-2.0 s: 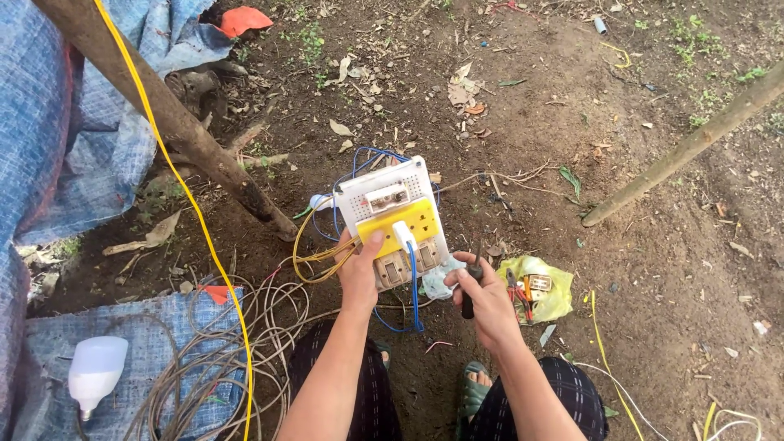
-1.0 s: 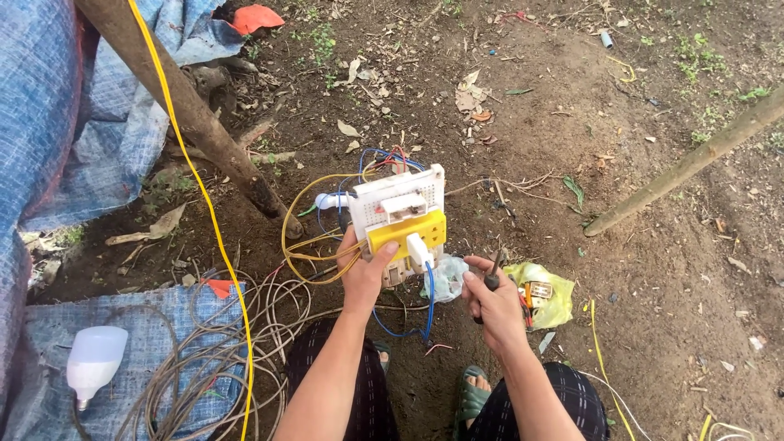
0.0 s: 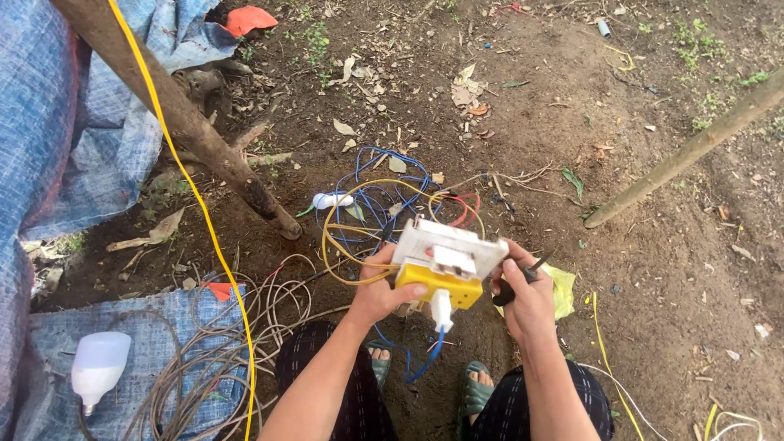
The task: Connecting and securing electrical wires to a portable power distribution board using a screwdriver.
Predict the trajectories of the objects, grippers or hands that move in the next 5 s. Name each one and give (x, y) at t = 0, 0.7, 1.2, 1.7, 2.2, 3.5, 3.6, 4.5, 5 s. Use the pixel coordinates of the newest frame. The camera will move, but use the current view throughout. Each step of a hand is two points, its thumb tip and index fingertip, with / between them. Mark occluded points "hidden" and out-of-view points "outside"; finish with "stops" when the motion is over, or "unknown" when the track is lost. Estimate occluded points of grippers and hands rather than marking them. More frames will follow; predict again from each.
white power board with yellow socket and wires: (443, 271) (456, 274) (424, 276) (337, 269) (324, 275) (428, 237) stops
black-handled screwdriver: (522, 281) (531, 284) (572, 296) (577, 288) (559, 284) (476, 287) stops
left hand: (438, 294)/(424, 261) (443, 294)/(429, 255) (397, 241)/(411, 249) (396, 229)/(414, 236) (370, 225)/(394, 227) (411, 231)/(403, 240) stops
right hand: (504, 263)/(502, 246) (510, 266)/(509, 257) (551, 289)/(538, 274) (567, 268)/(558, 257) (545, 265)/(534, 256) (452, 283)/(460, 262) (449, 283)/(459, 262) (448, 278)/(456, 263) (449, 276)/(457, 261)

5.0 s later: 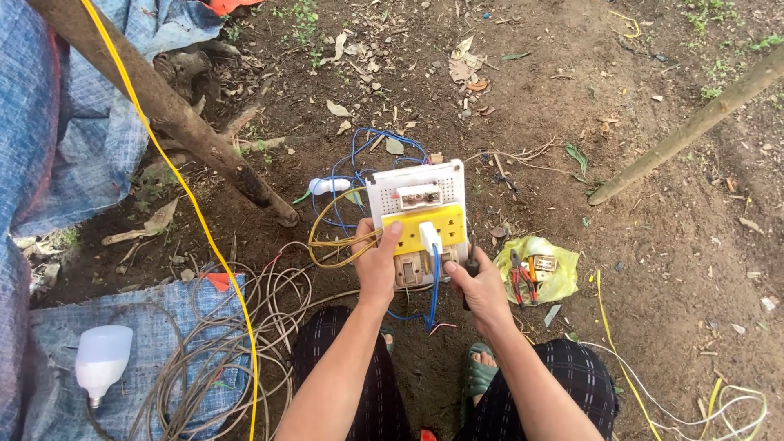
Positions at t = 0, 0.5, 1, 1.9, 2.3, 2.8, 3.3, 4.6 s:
white power board with yellow socket and wires: (420, 225) (416, 224) (405, 215) (414, 223) (421, 224) (412, 221) (408, 217) (375, 216)
black-handled screwdriver: (470, 271) (471, 270) (477, 272) (471, 268) (472, 266) (470, 267) (483, 261) (469, 261)
left hand: (405, 219)/(397, 230) (400, 217)/(394, 230) (374, 213)/(378, 225) (398, 219)/(389, 227) (408, 223)/(394, 232) (393, 217)/(386, 228) (384, 217)/(381, 225) (332, 214)/(353, 218)
right hand: (445, 264)/(454, 247) (442, 267)/(453, 246) (461, 258)/(461, 242) (442, 263)/(459, 236) (445, 261)/(462, 241) (449, 256)/(459, 236) (470, 253)/(481, 232) (460, 269)/(461, 239)

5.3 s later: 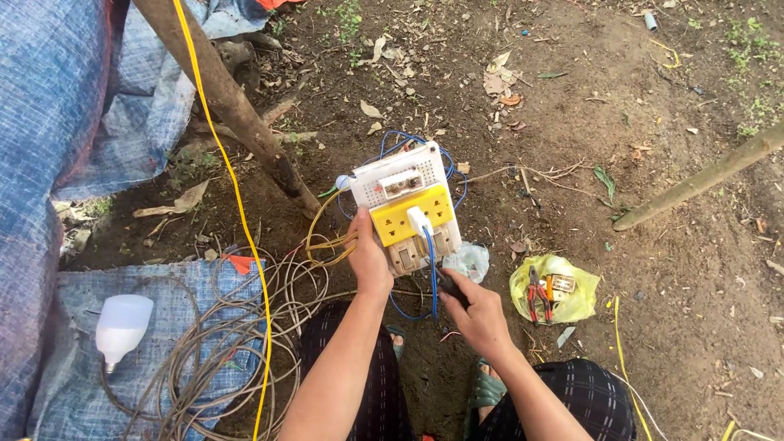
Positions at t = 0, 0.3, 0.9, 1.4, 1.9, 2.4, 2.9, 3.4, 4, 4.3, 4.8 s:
white power board with yellow socket and wires: (408, 209) (409, 210) (412, 212) (420, 216) (409, 211) (406, 211) (405, 211) (415, 226) (421, 223) (441, 226) (463, 230)
black-handled screwdriver: (451, 287) (442, 291) (448, 284) (438, 282) (464, 270) (465, 273) (490, 275) (519, 284) (513, 234) (519, 237) (535, 238)
left hand: (366, 212)/(383, 211) (366, 212)/(384, 213) (372, 209)/(388, 212) (384, 210)/(400, 220) (373, 210)/(388, 213) (367, 213)/(381, 213) (367, 213)/(378, 213) (376, 205)/(393, 199) (377, 209)/(385, 209) (400, 214)/(404, 212) (416, 214)/(430, 212)
right hand: (445, 296)/(443, 272) (439, 298)/(435, 273) (444, 293)/(442, 270) (436, 291)/(435, 266) (458, 281)/(461, 259) (459, 283)/(464, 263) (476, 275)/(488, 262) (492, 270)/(491, 263) (487, 229)/(486, 214) (492, 234)/(492, 215) (505, 236)/(510, 217)

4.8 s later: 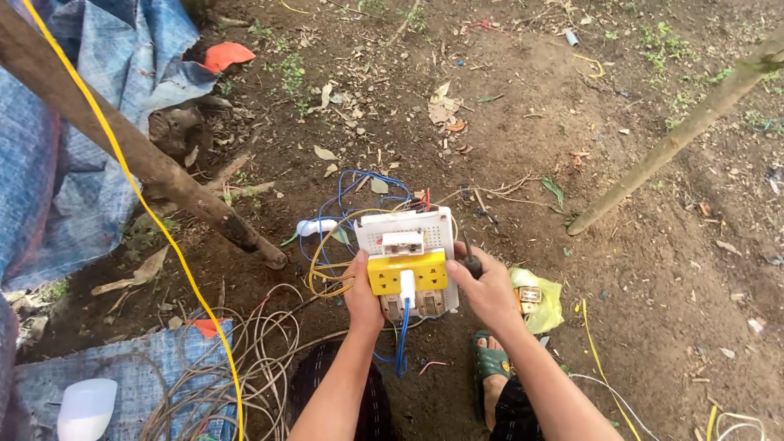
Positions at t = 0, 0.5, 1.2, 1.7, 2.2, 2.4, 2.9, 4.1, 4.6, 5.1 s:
white power board with yellow socket and wires: (408, 265) (415, 268) (421, 267) (404, 266) (397, 261) (396, 262) (394, 278) (339, 271) (310, 311) (317, 312)
black-handled screwdriver: (472, 263) (474, 258) (483, 252) (470, 247) (450, 262) (452, 262) (454, 273) (451, 269) (456, 284) (461, 295)
left hand: (363, 255)/(378, 250) (369, 255)/(387, 273) (380, 251)/(394, 250) (359, 252)/(376, 256) (352, 254)/(367, 269) (352, 255)/(365, 271) (361, 275)/(363, 278) (304, 255)/(327, 240) (296, 277)/(314, 271) (296, 292)/(316, 287)
right hand: (443, 267)/(448, 246) (446, 260)/(453, 244) (446, 250)/(454, 235) (457, 254)/(463, 229) (449, 276)/(448, 246) (451, 273)/(450, 245) (449, 270)/(448, 241) (445, 274)/(452, 235) (436, 296)/(435, 269) (426, 298)/(424, 279)

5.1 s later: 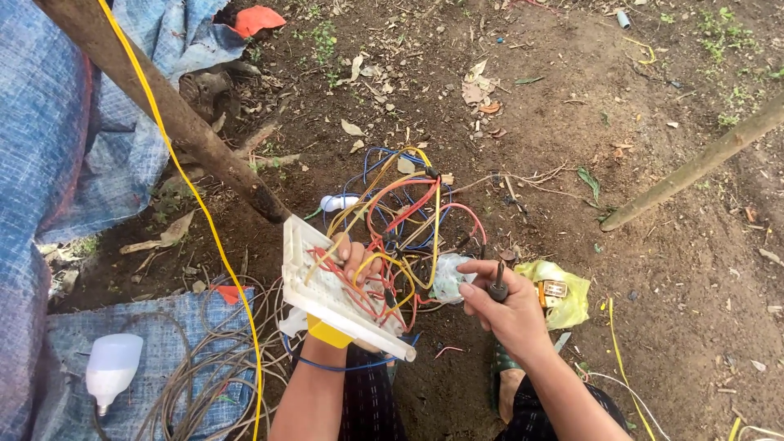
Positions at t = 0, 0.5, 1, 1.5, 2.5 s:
black-handled screwdriver: (499, 289) (496, 292) (535, 274) (540, 268) (533, 270)
left hand: (324, 270)/(343, 267) (314, 298)/(335, 295) (321, 260)/(346, 260) (323, 258)/(349, 260) (333, 260)/(346, 258)
right hand: (461, 288)/(460, 268) (462, 288)/(458, 274) (501, 263)/(499, 248) (507, 255)/(506, 243) (498, 263)/(498, 240)

